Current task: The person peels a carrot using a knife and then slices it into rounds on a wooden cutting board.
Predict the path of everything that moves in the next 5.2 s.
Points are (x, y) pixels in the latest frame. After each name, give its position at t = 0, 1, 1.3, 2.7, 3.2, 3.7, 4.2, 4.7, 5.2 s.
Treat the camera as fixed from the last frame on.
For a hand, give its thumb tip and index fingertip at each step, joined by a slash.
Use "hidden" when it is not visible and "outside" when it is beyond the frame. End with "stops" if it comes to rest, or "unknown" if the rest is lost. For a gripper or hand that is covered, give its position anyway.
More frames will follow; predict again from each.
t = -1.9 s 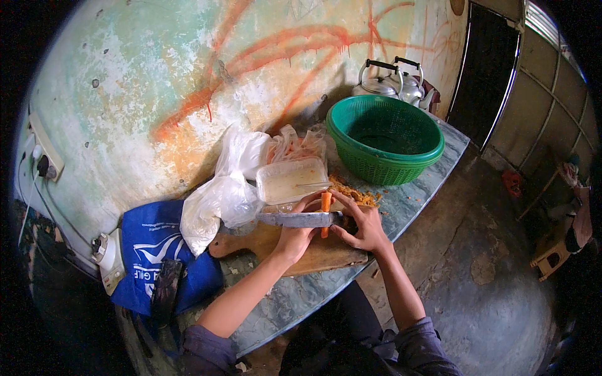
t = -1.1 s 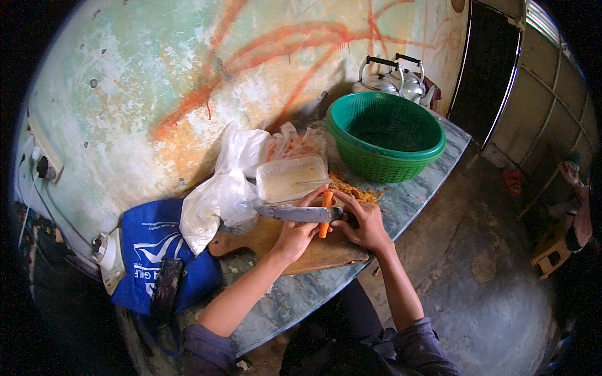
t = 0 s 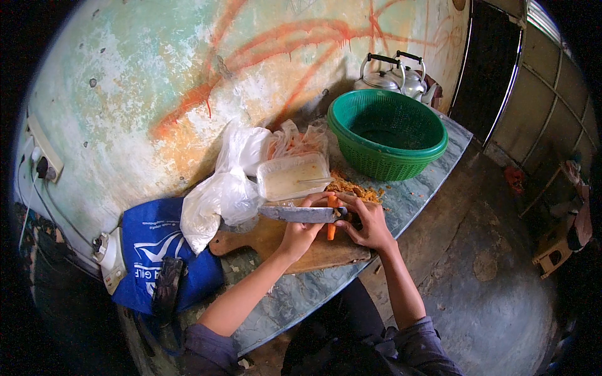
kitchen knife with dark handle: (313, 215) (317, 205) (320, 202) (315, 213) (316, 205) (315, 209) (314, 216) (318, 208) (321, 201)
left hand: (330, 217)/(330, 194) (333, 221)/(334, 212) (333, 217)/(331, 196) (330, 215)/(328, 193) (334, 218)/(333, 206) (333, 220)/(330, 199) (328, 219)/(323, 189) (334, 224)/(329, 195) (336, 225)/(334, 198)

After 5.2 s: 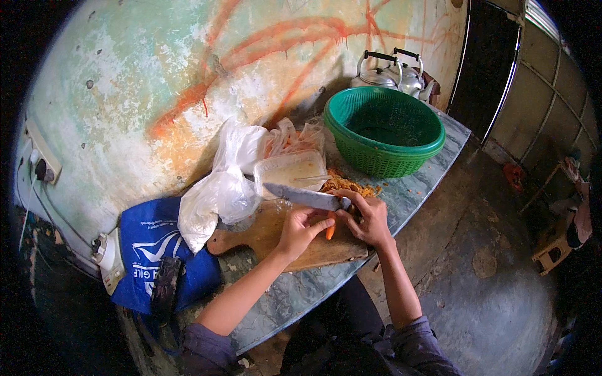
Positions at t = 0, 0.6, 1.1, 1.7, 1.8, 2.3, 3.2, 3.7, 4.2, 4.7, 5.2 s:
kitchen knife with dark handle: (316, 199) (312, 209) (312, 211) (311, 208) (312, 208) (310, 213) (313, 203) (315, 198) (343, 181) stops
left hand: (332, 223)/(330, 196) (331, 223)/(327, 189) (331, 220)/(325, 189) (332, 221)/(326, 188) (333, 223)/(329, 192) (328, 220)/(322, 189) (332, 224)/(330, 198) (332, 225)/(333, 213) (332, 223)/(324, 189) stops
right hand: (338, 213)/(340, 188) (336, 218)/(339, 185) (337, 218)/(338, 187) (336, 216)/(340, 187) (337, 216)/(340, 188) (336, 219)/(336, 186) (337, 214)/(338, 191) (339, 212)/(339, 191) (357, 197)/(366, 183) (367, 188)/(378, 200) (372, 186)/(379, 196)

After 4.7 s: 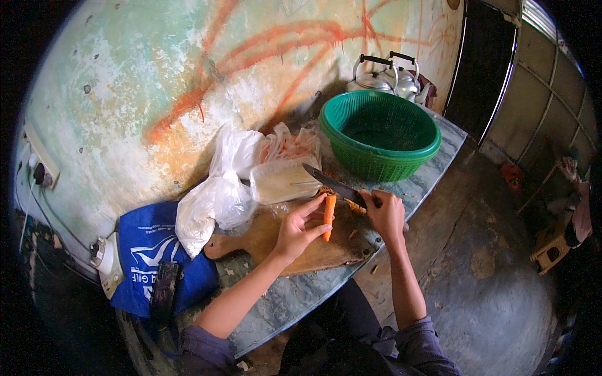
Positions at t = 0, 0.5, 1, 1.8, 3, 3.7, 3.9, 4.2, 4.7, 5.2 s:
small orange carrot: (329, 216) (327, 216) (294, 199) (299, 201) (320, 216) (328, 221) (322, 214) (318, 210) (315, 210) (321, 217)
kitchen knife with dark handle: (342, 190) (343, 188) (352, 221) (371, 224) (369, 228) (339, 207) (315, 219) (310, 208) (305, 213) (310, 206)
left hand: (330, 229)/(324, 195) (329, 226)/(323, 194) (300, 206)/(283, 182) (302, 207)/(286, 182) (324, 223)/(319, 192) (328, 232)/(321, 193) (320, 227)/(317, 191) (313, 218)/(313, 190) (317, 218)/(311, 188) (325, 230)/(319, 192)
right hand: (362, 192)/(374, 204) (367, 190)/(375, 200) (373, 237)/(376, 229) (385, 238)/(390, 232) (390, 241)/(396, 234) (362, 224)/(366, 201) (338, 224)/(339, 190) (330, 218)/(329, 183) (327, 220)/(328, 185) (329, 217)/(331, 188)

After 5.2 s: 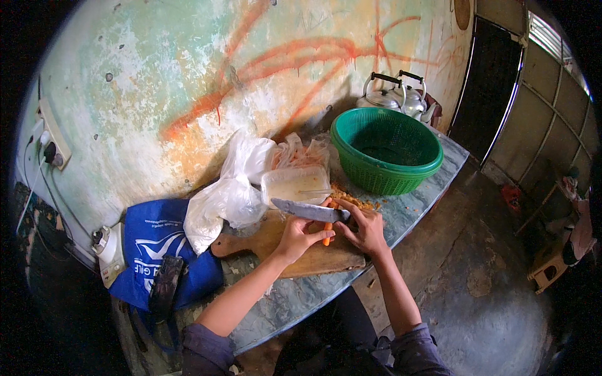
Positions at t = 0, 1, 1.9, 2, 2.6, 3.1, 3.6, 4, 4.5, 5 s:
left hand: (332, 236)/(328, 201) (333, 237)/(328, 201) (333, 235)/(326, 199) (333, 237)/(329, 202) (336, 238)/(335, 211) (334, 233)/(326, 200) (324, 224)/(331, 204) (323, 223)/(327, 199) (329, 229)/(333, 208) (321, 220)/(325, 204)

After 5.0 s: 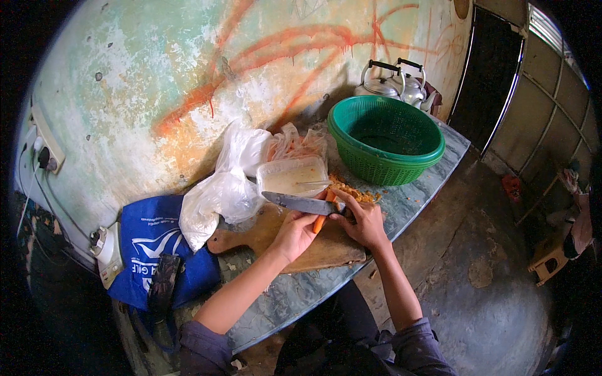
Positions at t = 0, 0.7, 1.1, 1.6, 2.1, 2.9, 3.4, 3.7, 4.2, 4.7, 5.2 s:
small orange carrot: (324, 212) (329, 218) (330, 220) (325, 217) (329, 221) (332, 225) (327, 221) (331, 225) (329, 220) (325, 219) (330, 225)
left hand: (319, 213)/(323, 195) (324, 220)/(328, 203) (327, 220)/(330, 204) (320, 218)/(322, 198) (326, 222)/(327, 203) (327, 220)/(327, 205) (323, 219)/(323, 200) (328, 219)/(328, 205) (324, 215)/(325, 199) (321, 216)/(320, 198) (329, 223)/(328, 205)

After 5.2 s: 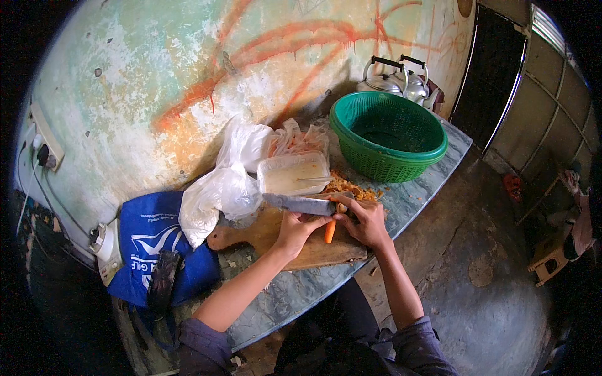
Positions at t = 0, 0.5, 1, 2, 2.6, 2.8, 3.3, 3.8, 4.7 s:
small orange carrot: (331, 222) (322, 210) (321, 209) (328, 216) (322, 209) (322, 209) (320, 210) (319, 211) (323, 217)
kitchen knife with dark handle: (313, 206) (308, 218) (309, 223) (311, 215) (309, 223) stops
left hand: (330, 220)/(329, 201) (314, 204)/(315, 185) (315, 205)/(317, 183) (323, 214)/(328, 193) (316, 205)/(317, 183) (315, 205)/(317, 182) (312, 203)/(319, 183) (314, 205)/(317, 185) (319, 214)/(325, 199)
right hand: (335, 216)/(337, 196) (330, 224)/(335, 188) (331, 228)/(333, 187) (331, 223)/(336, 191) (330, 228)/(334, 186) (329, 227)/(333, 182) (326, 224)/(330, 184) (325, 226)/(328, 185) (327, 225)/(333, 193)

